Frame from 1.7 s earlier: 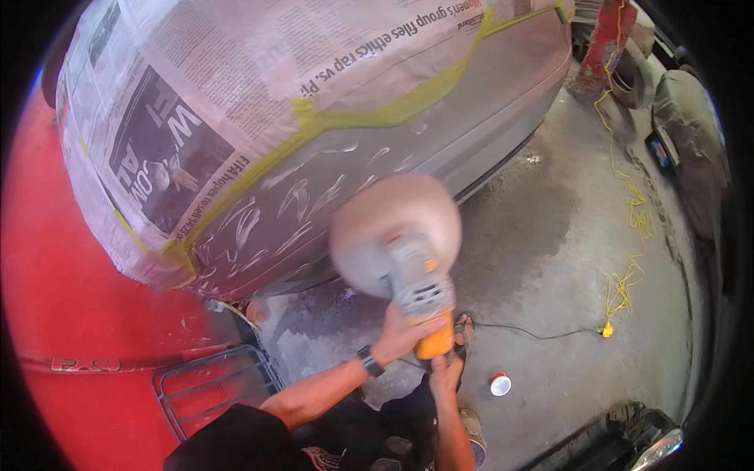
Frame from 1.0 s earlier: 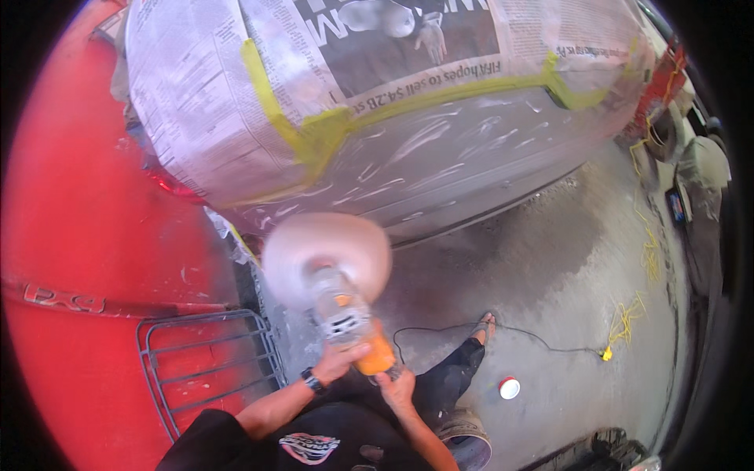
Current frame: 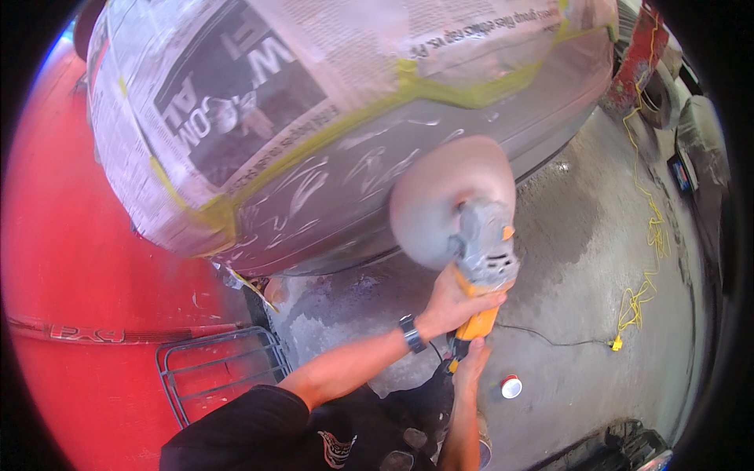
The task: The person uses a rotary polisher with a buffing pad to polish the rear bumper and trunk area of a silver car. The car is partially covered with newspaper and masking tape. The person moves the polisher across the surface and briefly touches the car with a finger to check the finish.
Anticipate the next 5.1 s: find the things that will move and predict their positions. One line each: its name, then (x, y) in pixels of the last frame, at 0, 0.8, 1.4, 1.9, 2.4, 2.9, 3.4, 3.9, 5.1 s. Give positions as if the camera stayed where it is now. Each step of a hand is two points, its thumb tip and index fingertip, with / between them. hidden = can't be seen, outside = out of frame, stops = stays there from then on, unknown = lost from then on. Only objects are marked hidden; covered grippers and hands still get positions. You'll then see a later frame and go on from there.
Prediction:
orange and grey rotary polisher with buffing pad: (476, 238) (360, 289) (513, 203) (497, 206) (458, 222) (472, 226) (443, 233) (442, 228) (483, 220)
left hand: (499, 298)/(484, 262) (396, 339)/(392, 318) (547, 257)/(535, 230) (534, 269)/(519, 240) (495, 290)/(479, 256) (506, 292)/(496, 265) (485, 307)/(477, 276) (497, 298)/(486, 267) (541, 287)/(529, 256)
right hand: (482, 338)/(462, 331) (401, 370)/(402, 357) (522, 306)/(491, 306) (510, 317)/(487, 314) (475, 338)/(447, 332) (479, 343)/(447, 338) (474, 360)/(449, 353) (492, 356)/(472, 346) (538, 345)/(504, 345)

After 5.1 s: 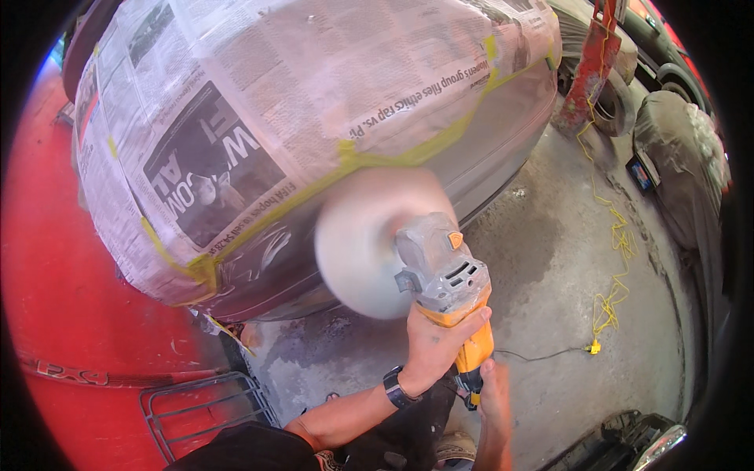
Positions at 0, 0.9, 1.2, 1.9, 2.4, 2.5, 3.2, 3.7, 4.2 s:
orange and grey rotary polisher with buffing pad: (426, 261) (316, 321) (323, 320) (303, 326) (399, 274) (395, 274) (360, 284) (415, 264) (332, 316)
left hand: (482, 314)/(469, 288) (360, 386)/(362, 345) (373, 383)/(372, 339) (353, 387)/(353, 344) (442, 342)/(436, 313) (432, 345)/(427, 313) (417, 347)/(410, 321) (460, 321)/(452, 295) (372, 382)/(378, 332)
right hand: (491, 362)/(464, 367) (389, 414)/(401, 394) (403, 412)/(413, 390) (382, 414)/(397, 395) (455, 381)/(447, 362) (442, 381)/(438, 361) (435, 377)/(427, 357) (464, 366)/(449, 356) (389, 406)/(411, 374)

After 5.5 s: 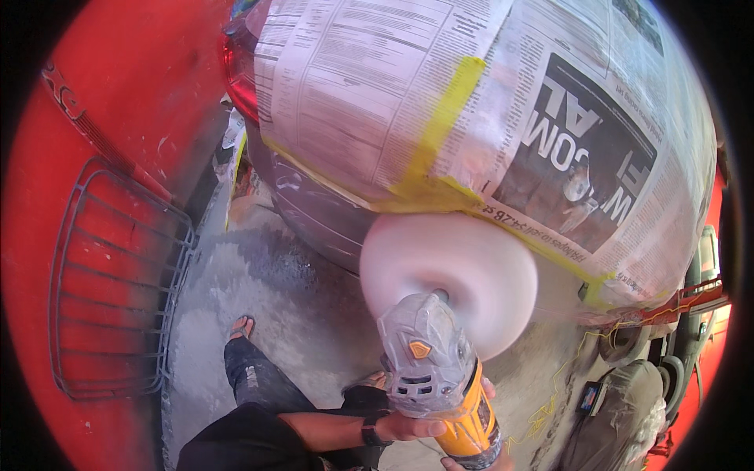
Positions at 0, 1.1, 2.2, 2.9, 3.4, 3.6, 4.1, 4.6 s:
orange and grey rotary polisher with buffing pad: (430, 332) (427, 334) (459, 350) (365, 321) (360, 312) (325, 287) (353, 299) (328, 281)
left hand: (439, 431)/(476, 367) (440, 432)/(475, 370) (463, 443)/(476, 397) (377, 406)/(413, 358) (355, 393)/(387, 341) (323, 364)/(357, 316) (338, 377)/(369, 332) (309, 355)/(344, 313)
right hand: (444, 460)/(482, 434) (435, 463)/(476, 439) outside/(430, 459) (397, 462)/(436, 438) (377, 441)/(405, 422) (355, 419)/(390, 395) (367, 433)/(397, 411) (345, 415)/(381, 394)

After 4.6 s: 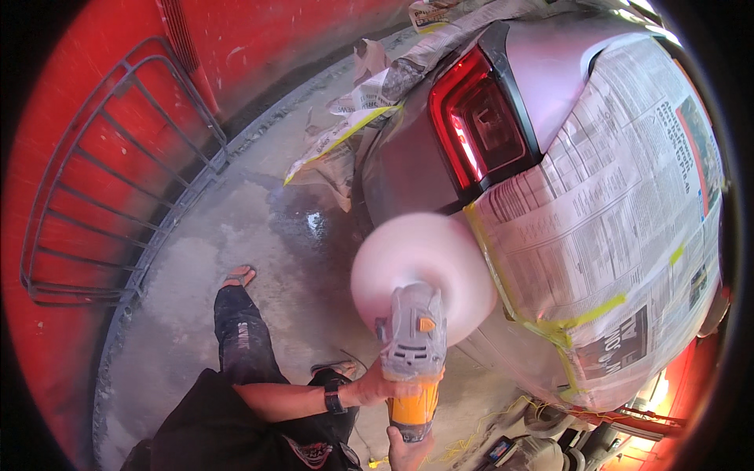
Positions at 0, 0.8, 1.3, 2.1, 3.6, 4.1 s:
orange and grey rotary polisher with buffing pad: (416, 318) (420, 323) (424, 333) (442, 369) (478, 383) (393, 321)
left hand: (418, 393)/(436, 358) (418, 397)/(433, 362) (421, 403)/(436, 369) (432, 431)/(445, 403) (460, 433)/(470, 400) (394, 390)/(399, 370)
right hand: (386, 423)/(412, 410) (381, 430)/(406, 417) (382, 433)/(404, 423) (384, 448)/(400, 442) (405, 428)/(395, 406) (325, 384)/(332, 370)

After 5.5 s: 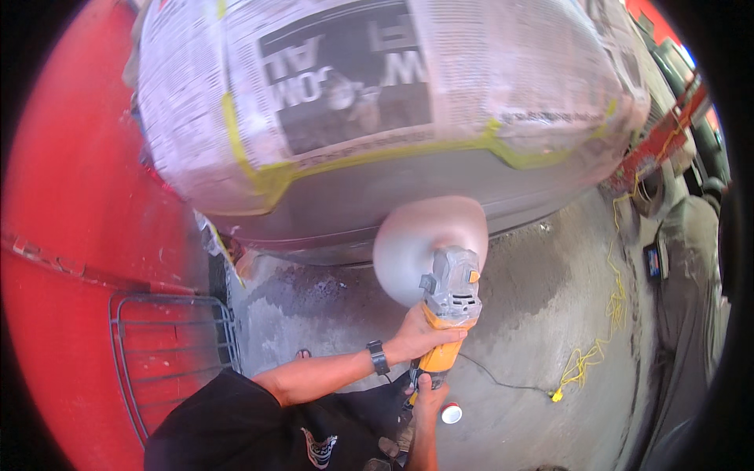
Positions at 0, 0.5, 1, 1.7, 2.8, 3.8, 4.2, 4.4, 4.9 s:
orange and grey rotary polisher with buffing pad: (447, 280) (294, 305) (461, 271) (311, 299) (458, 251) (409, 272) (390, 267) (335, 290) (483, 258)
left hand: (458, 333)/(454, 309) (323, 350)/(320, 331) (480, 326)/(475, 303) (343, 347)/(339, 327) (475, 318)/(467, 285) (426, 335)/(423, 305) (410, 334)/(410, 305) (365, 343)/(363, 321) (505, 313)/(498, 292)
right hand: (417, 375)/(417, 370) (322, 391)/(338, 380) (438, 365)/(429, 360) (330, 384)/(337, 376) (420, 354)/(408, 349) (394, 369)/(398, 359) (383, 368)/(392, 352) (352, 379)/(362, 367) (460, 354)/(448, 354)

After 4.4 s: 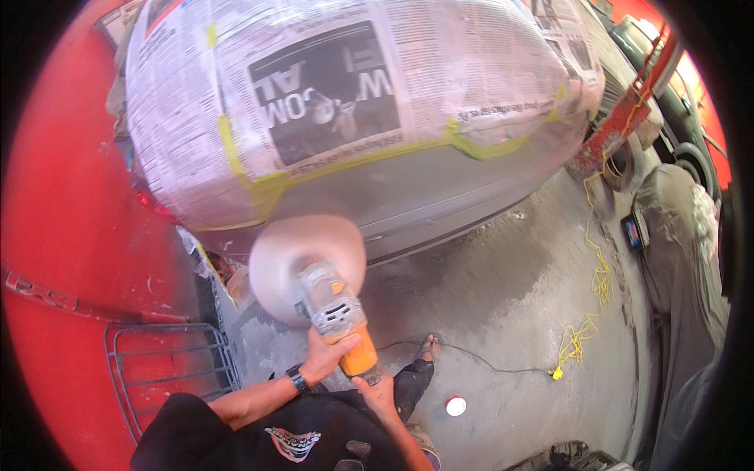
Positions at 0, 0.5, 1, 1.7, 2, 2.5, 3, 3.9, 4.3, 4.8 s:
orange and grey rotary polisher with buffing pad: (325, 294) (460, 248) (463, 241) (422, 264) (371, 292) (289, 305) (360, 289) (288, 299) (278, 302) (271, 309)
left hand: (360, 338)/(355, 318) (487, 294)/(478, 276) (490, 288)/(473, 268) (440, 311)/(439, 293) (385, 335)/(389, 318) (301, 349)/(306, 332) (362, 340)/(361, 318) (282, 349)/(288, 326) (274, 352)/(281, 330) (268, 355)/(276, 337)
right hand: (352, 378)/(359, 367) (451, 340)/(441, 344) (451, 335)/(438, 339) (410, 354)/(411, 357) (371, 376)/(377, 377) (295, 383)/(304, 382) (333, 371)/(332, 369) (258, 368)/(263, 366) (257, 372)/(266, 371) (256, 380)/(267, 379)

